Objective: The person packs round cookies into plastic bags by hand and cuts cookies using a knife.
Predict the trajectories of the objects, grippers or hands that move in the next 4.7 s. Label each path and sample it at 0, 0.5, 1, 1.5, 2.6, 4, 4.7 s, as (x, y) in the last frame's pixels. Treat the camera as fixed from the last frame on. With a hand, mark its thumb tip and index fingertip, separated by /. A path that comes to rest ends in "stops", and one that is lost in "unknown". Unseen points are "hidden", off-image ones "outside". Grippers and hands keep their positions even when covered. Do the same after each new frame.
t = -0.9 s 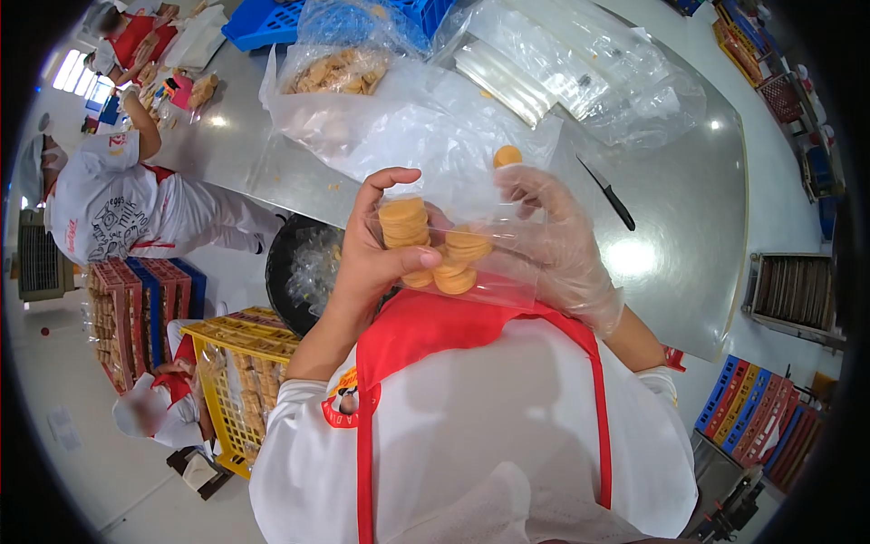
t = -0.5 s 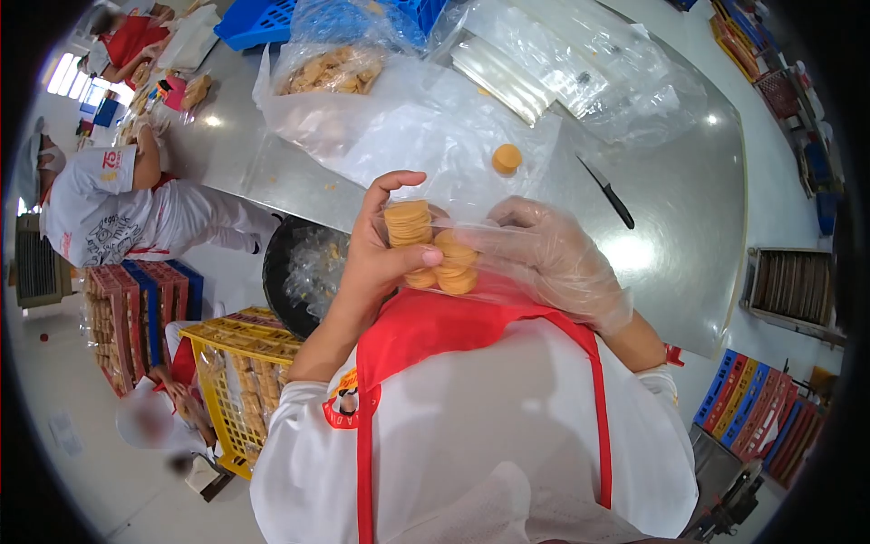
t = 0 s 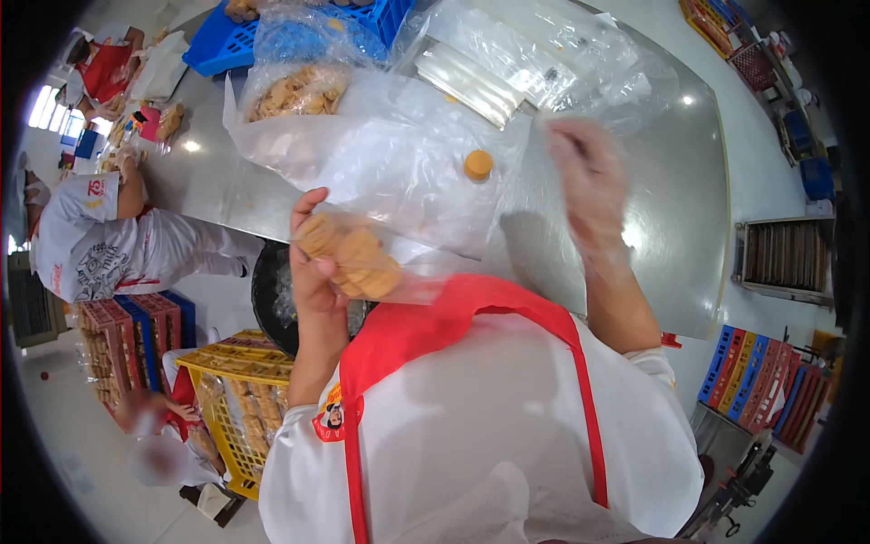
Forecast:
clear plastic bag of round cookies: (352, 260) (345, 262) (354, 264) (373, 258) (414, 266) (382, 270) (342, 270)
small stack of round cookies: (477, 165) (476, 170) (483, 159) (498, 198) (451, 233) (391, 248) (348, 250)
left hand: (328, 264)/(321, 188) (315, 268)/(318, 195) (325, 268)/(323, 203) (355, 254)/(340, 201) (403, 268)/(379, 211) (391, 278)/(360, 214) (349, 266)/(327, 223)
right hand: (546, 149)/(542, 134) (475, 183)/(478, 167) (477, 175)/(479, 150) (510, 240)/(484, 166) (458, 257)/(452, 209) (444, 237)/(438, 224) (381, 256)/(364, 240)

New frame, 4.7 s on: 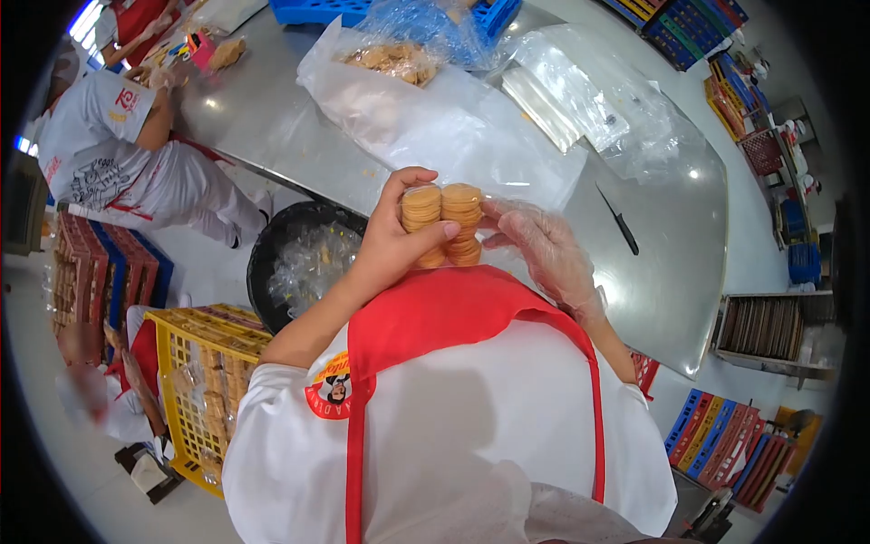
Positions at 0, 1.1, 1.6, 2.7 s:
clear plastic bag of round cookies: (446, 226) (574, 252) (612, 289) outside
left hand: (455, 224)/(435, 177) (575, 237)/(574, 237) (592, 221)/(595, 235) (439, 537)/(444, 505)
right hand: (506, 216)/(479, 201) (595, 180)/(578, 199) (626, 243)/(600, 261) outside

